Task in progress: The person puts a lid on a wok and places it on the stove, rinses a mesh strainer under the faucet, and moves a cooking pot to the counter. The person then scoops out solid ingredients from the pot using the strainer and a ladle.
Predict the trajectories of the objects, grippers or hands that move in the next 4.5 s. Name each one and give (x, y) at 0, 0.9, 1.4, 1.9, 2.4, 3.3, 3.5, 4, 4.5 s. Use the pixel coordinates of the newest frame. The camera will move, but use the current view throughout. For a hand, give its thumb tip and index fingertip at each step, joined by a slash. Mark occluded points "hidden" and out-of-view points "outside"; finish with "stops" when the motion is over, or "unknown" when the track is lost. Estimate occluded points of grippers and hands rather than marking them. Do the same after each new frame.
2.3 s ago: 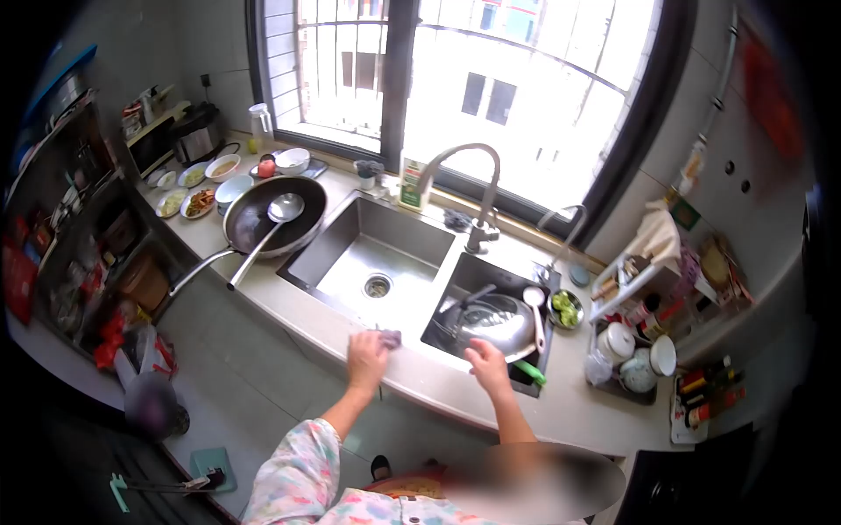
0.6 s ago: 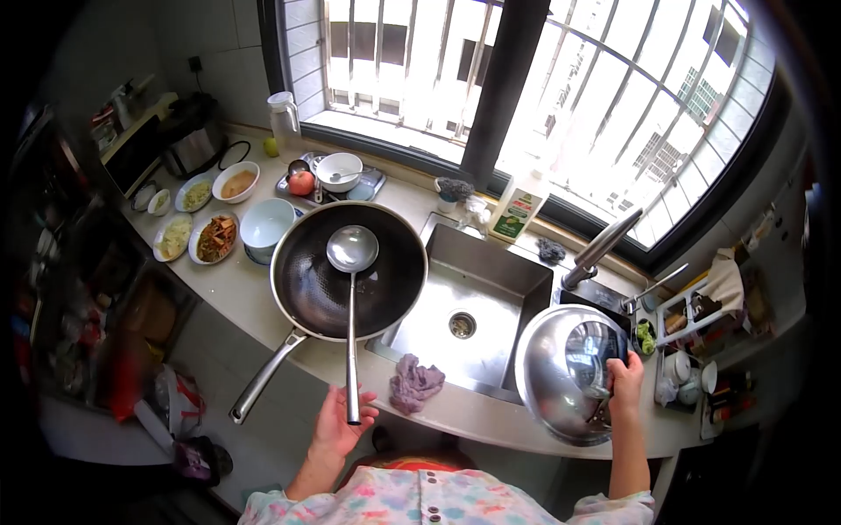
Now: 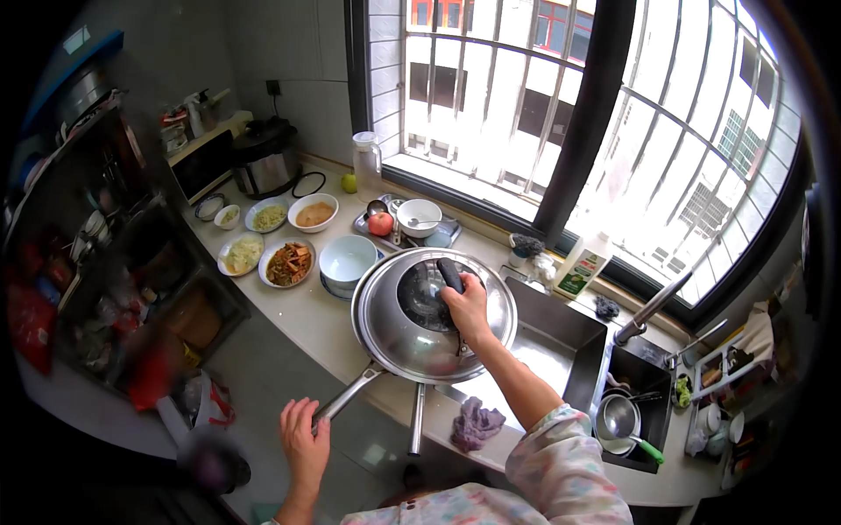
domed steel wok lid: (434, 312) (428, 306) (496, 359) (669, 489) hidden hidden hidden hidden hidden
long-handled wok: (428, 323) (426, 320) (480, 363) (658, 491) hidden hidden hidden hidden hidden
steel ladle: (419, 404) (449, 399) (492, 465) outside hidden hidden hidden hidden hidden
left hand: (325, 421)/(316, 405) (392, 440)/(379, 442) (408, 486)/(393, 483) outside unknown
right hand: (448, 290)/(455, 279) (370, 406)/(368, 406) (386, 442)/(391, 443) outside outside unknown

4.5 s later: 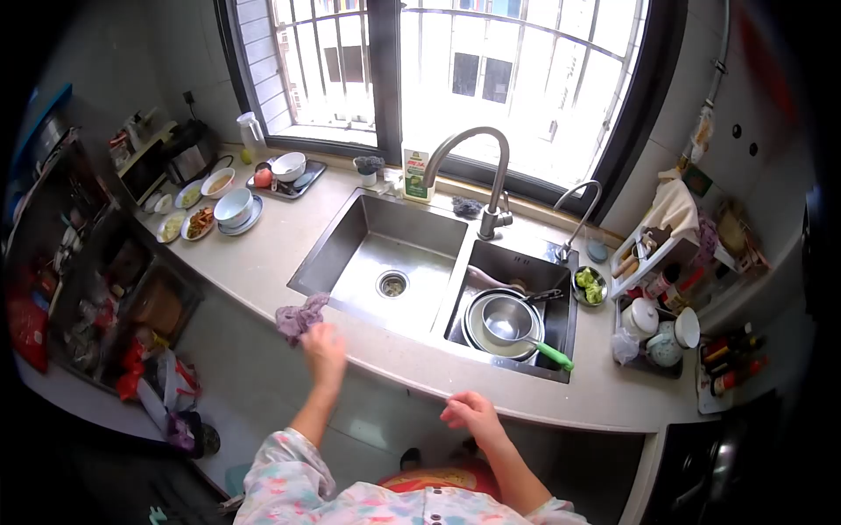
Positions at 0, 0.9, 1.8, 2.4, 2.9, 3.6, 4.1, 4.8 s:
purple dishcloth: (301, 316) (453, 301) (417, 271) (416, 255) (413, 278) hidden hidden hidden
left hand: (339, 341)/(333, 329) (447, 294)/(451, 288) (409, 257)/(409, 263) (411, 237)/(416, 252) (419, 258)/(420, 263) (419, 290)/(414, 294) (412, 272)/(404, 262) (415, 294)/(409, 299)
right hand: (452, 403)/(447, 403) (506, 200)/(508, 208) (418, 262)/(416, 263) (423, 246)/(421, 248) (410, 253)/(412, 250) (420, 275)/(420, 281) (408, 259)/(412, 254) (420, 279)/(415, 280)

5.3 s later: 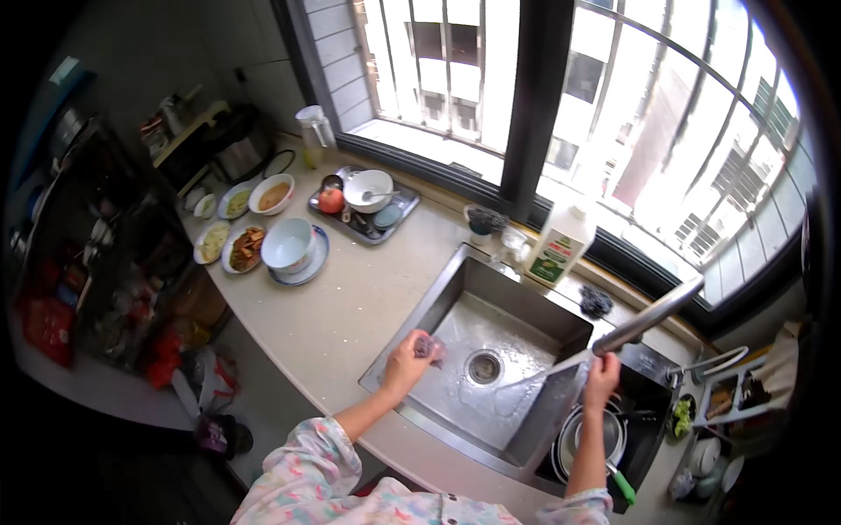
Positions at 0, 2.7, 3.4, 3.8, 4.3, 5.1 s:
purple dishcloth: (428, 349) (391, 284) stops
left hand: (437, 351)/(426, 340) (166, 513)/(172, 501) (88, 315)/(91, 307) (80, 282)/(84, 279) (80, 214)/(82, 212) (67, 170)/(70, 168)
right hand: (598, 358)/(602, 351) (250, 391)/(253, 376) (190, 308)/(194, 303) (65, 251)/(61, 248) (61, 219)/(60, 211) (83, 182)/(80, 178)

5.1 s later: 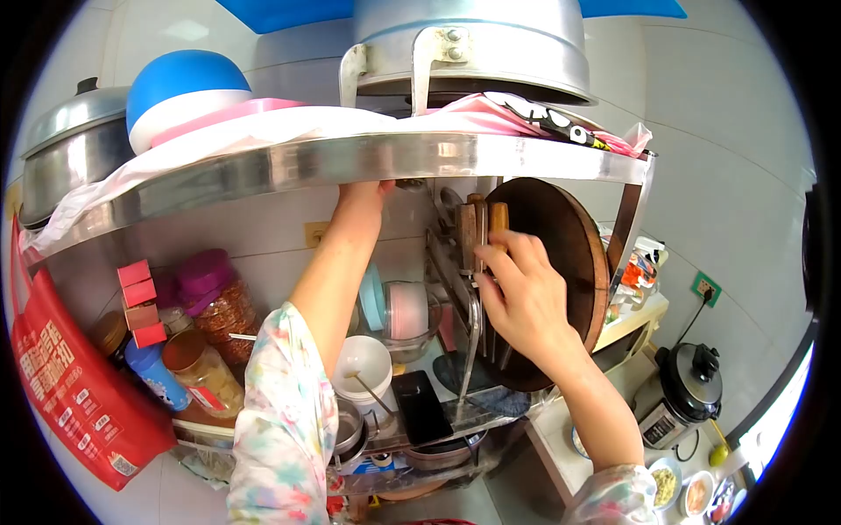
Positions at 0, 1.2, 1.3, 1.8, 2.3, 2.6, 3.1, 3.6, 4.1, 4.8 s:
mesh strainer with wooden handle: hidden hidden hidden hidden (278, 318) (201, 446) hidden hidden hidden hidden
left hand: (378, 133)/(381, 135) (399, 130)/(393, 127) (401, 129)/(401, 125) (375, 146)/(380, 142) (356, 218)/(346, 198) (359, 291)/(327, 239) unknown
right hand: (487, 278)/(488, 254) (448, 188)/(459, 163) (436, 165)/(443, 150) (421, 170)/(425, 155) (319, 277)/(287, 266) (203, 429)/(158, 422) unknown

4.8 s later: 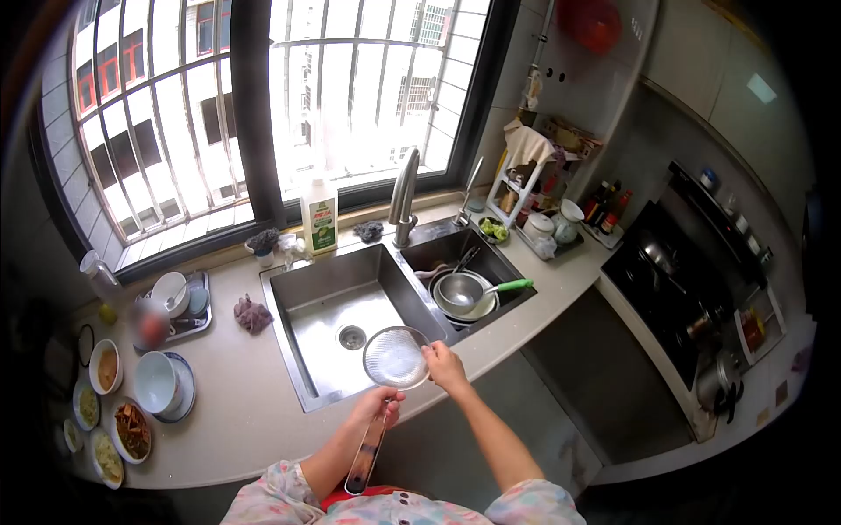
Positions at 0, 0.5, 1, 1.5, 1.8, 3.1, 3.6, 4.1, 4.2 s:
mesh strainer with wooden handle: (397, 358) (370, 304) (372, 286) (377, 300) (383, 301) (331, 263) (426, 259) (435, 239) (435, 237)
left hand: (396, 390)/(400, 396) (378, 334)/(377, 333) (385, 311)/(383, 308) (375, 314)/(367, 298) (385, 309)/(376, 292) (335, 292)/(329, 288) (431, 289)/(434, 288) (445, 254)/(452, 259) (444, 249)/(453, 255)
right hand: (425, 348)/(430, 349) (418, 223)/(418, 227) (418, 215)/(415, 217) (376, 282)/(370, 283) (374, 294)/(370, 295) (424, 245)/(421, 231) (469, 222)/(473, 211) (461, 226)/(458, 221) (461, 227)/(455, 227)

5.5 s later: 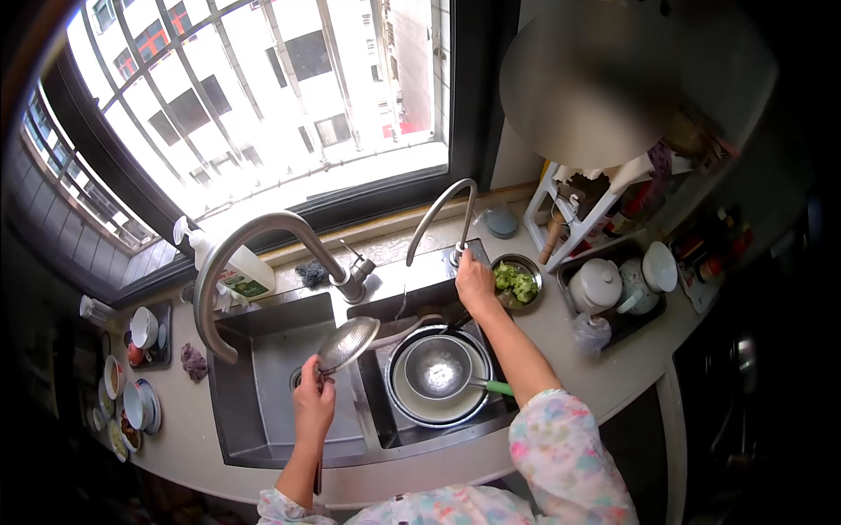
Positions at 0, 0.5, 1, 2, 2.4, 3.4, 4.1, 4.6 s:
mesh strainer with wooden handle: (347, 345) (318, 350) (542, 377) (638, 373) stops
small filter tap handle: (463, 257) (494, 283) (536, 319) hidden hidden hidden hidden hidden
left hand: (327, 383)/(315, 357) (316, 391)/(309, 381) (550, 426)/(549, 422) (659, 466)/(662, 458) (756, 445)/(753, 442) (764, 432)/(760, 438) unknown
right hand: (463, 264)/(465, 259) (457, 389)/(456, 379) (537, 497)/(533, 481) (697, 507)/(695, 506) unknown

